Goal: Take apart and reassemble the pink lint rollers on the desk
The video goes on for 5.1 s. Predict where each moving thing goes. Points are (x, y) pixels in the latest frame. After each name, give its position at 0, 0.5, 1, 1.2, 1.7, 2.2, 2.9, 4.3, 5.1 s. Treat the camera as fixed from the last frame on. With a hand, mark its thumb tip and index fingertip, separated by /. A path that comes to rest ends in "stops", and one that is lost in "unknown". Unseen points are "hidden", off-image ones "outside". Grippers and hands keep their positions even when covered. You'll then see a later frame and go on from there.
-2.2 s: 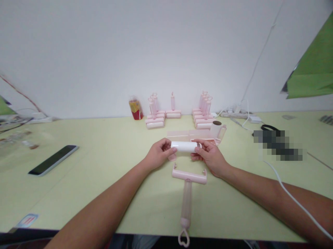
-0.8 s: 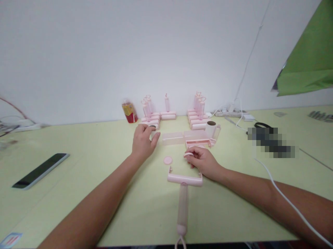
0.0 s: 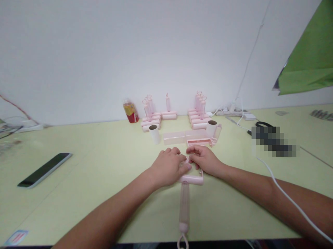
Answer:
round pink end cap: (188, 158) (181, 152) stops
pink roller head bracket: (189, 179) (188, 176) (187, 176) (187, 177) (177, 164) (175, 164) (176, 165) (179, 146) (181, 144)
translucent pink handle tube: (185, 203) (181, 198) (182, 198) (182, 199) (179, 186) (186, 170) (185, 170) (181, 168) (180, 168)
pink heart-loop handle cap: (183, 237) (179, 230) (179, 230) (179, 231) (189, 212) (205, 184) hidden hidden hidden
left hand: (190, 165)/(186, 163) (191, 161)/(182, 159) (187, 162)/(179, 160) (189, 166)/(185, 163) (178, 165)/(171, 170) (178, 153)/(179, 153) (181, 166)/(187, 158) (177, 146)/(176, 147) (186, 153)/(177, 148)
right hand: (191, 158)/(187, 153) (191, 156)/(188, 152) (191, 155)/(188, 151) (190, 155)/(189, 151) (191, 149)/(189, 150) (190, 182)/(179, 168) (188, 176)/(190, 177) (185, 177)/(188, 177) (185, 177)/(188, 177)

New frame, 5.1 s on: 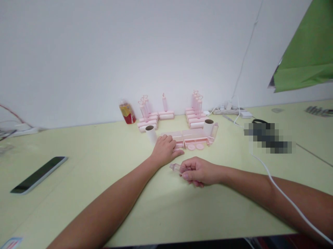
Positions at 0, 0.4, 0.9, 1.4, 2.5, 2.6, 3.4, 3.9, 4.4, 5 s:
translucent pink handle tube: (177, 169) (177, 168) (177, 167) (172, 161) (179, 166) (179, 166) (147, 144) (153, 140) (156, 141) (157, 140)
left hand: (183, 153)/(174, 148) (183, 151)/(175, 148) (175, 144)/(176, 150) (167, 158)/(163, 162) (187, 172)/(183, 172) (188, 171)/(183, 170) (149, 148)/(150, 141) (154, 141)/(149, 136) (158, 143)/(155, 139) (158, 144)/(153, 146)
right hand: (182, 178)/(185, 177) (181, 177)/(185, 177) (182, 176)/(185, 177) (184, 161)/(181, 164) (185, 163)/(191, 176) (185, 162)/(191, 174) (184, 161)/(192, 168) stops

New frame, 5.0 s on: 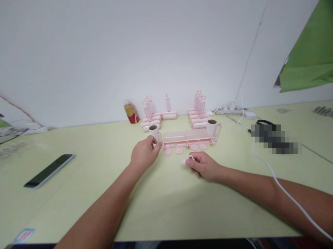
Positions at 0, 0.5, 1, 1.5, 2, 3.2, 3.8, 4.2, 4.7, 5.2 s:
pink heart-loop handle cap: (188, 160) (179, 159) (154, 145) stops
pink lint roller frame with handle: (169, 112) (169, 112) (169, 112) (169, 112) (169, 112) (168, 110) (183, 118) (182, 150) (177, 161) (149, 144)
translucent pink roller cover: (169, 116) (169, 116) (169, 116) (169, 116) (169, 116) (169, 115) (189, 123) (195, 152) (192, 158) (181, 159)
white adhesive paper roll: hidden hidden hidden hidden hidden hidden (187, 123) (193, 152) (184, 161) (150, 132)
left hand: (161, 144)/(156, 145) (180, 160)/(177, 164) (157, 145)/(153, 147) (156, 145)/(154, 145) (150, 108)/(150, 106) (166, 97)/(165, 94) (164, 86)/(156, 83) (156, 138)/(154, 137) (183, 162)/(173, 162) (140, 128)/(151, 147)
right hand: (185, 161)/(193, 168) (185, 169)/(189, 169) (186, 168)/(189, 169) (186, 168)/(188, 169) (184, 169)/(187, 169) (183, 168)/(184, 169) (188, 155)/(188, 140) (189, 164)/(188, 144) (191, 168)/(185, 154) (189, 166)/(184, 149)

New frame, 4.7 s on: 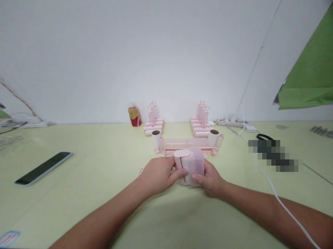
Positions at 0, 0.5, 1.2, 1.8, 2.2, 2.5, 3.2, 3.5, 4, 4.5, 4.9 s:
pink lint roller frame with handle: (178, 168) (152, 149) (155, 150) (159, 149) (158, 148) (159, 149) (158, 147) (166, 155) (188, 176) (190, 173) (191, 173)
translucent pink roller cover: (195, 167) (184, 167) (177, 166) (176, 163) (176, 162) (176, 161) (176, 158) stops
white adhesive paper roll: (186, 169) (155, 137) (159, 142) (161, 141) (161, 141) (161, 141) (160, 139) (171, 148) (198, 174) (199, 171) (200, 171)
left hand: (185, 170)/(175, 169) (146, 132)/(154, 152) (155, 140)/(163, 152) (159, 142)/(166, 151) (159, 141)/(165, 151) (159, 141)/(164, 151) (157, 139)/(163, 150) (168, 149)/(163, 165) (183, 186)/(179, 185) (180, 177)/(175, 180) (176, 170)/(173, 170)
right hand: (194, 177)/(187, 162) (190, 175)/(186, 157) (193, 171)/(191, 175) (191, 168)/(192, 170) (191, 169)/(190, 169) (191, 169)/(189, 169) (220, 138)/(232, 126) (204, 158)/(202, 146) (192, 174)/(189, 164) (193, 170)/(191, 161) (193, 170)/(191, 162)

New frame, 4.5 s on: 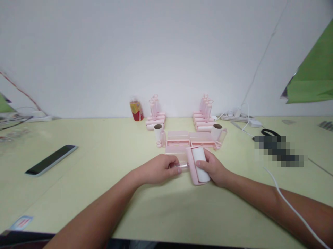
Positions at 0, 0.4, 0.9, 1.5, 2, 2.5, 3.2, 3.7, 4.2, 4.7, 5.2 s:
pink lint roller frame with handle: (191, 166) (192, 167) (197, 192) (201, 192) (196, 191) (191, 193) stops
white adhesive paper roll: (201, 165) (202, 165) (204, 183) (203, 181) (198, 174) (201, 163) (201, 161) (200, 166) (200, 170) stops
round pink end cap: hidden hidden hidden hidden (186, 161) (192, 150) (192, 148) (188, 156) (187, 162) (182, 164) (162, 151)
left hand: (182, 170)/(177, 173) (178, 163)/(174, 163) (194, 168)/(186, 168) (198, 170)/(183, 171) (191, 173)/(179, 172) (183, 177)/(174, 177) (175, 160)/(167, 163) (187, 163)/(183, 156) (189, 172)/(187, 160) (187, 173)/(181, 162) (163, 154)/(160, 152)
right hand: (195, 163)/(192, 155) (195, 163)/(193, 155) (196, 181)/(190, 180) (197, 180)/(189, 179) (190, 171)/(188, 169) (195, 158)/(194, 158) (196, 156)/(194, 155) (195, 165)/(190, 164) (197, 173)/(191, 170) (197, 175)/(188, 171) (197, 171)/(187, 168)

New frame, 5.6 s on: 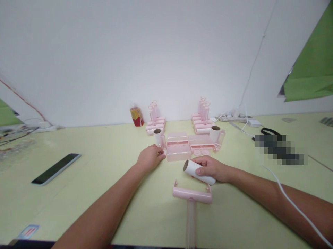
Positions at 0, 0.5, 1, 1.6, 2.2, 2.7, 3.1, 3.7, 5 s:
white adhesive paper roll: (199, 172) (199, 173) (198, 172) (199, 172) (199, 169) (201, 156) (199, 156) stops
left hand: (165, 155)/(163, 155) (164, 152)/(163, 152) (164, 152)/(164, 151) (165, 157)/(163, 156) (193, 173)/(187, 158) (207, 184)/(197, 175) (197, 172)/(191, 160) (189, 171)/(190, 157) (185, 168)/(189, 155)
right hand: (196, 174)/(187, 172) (195, 173)/(187, 172) (195, 173)/(189, 172) (195, 173)/(187, 171) (196, 168)/(190, 165) (201, 149)/(197, 153) (201, 151)/(196, 152) (200, 153)/(197, 151) (198, 155)/(194, 153)

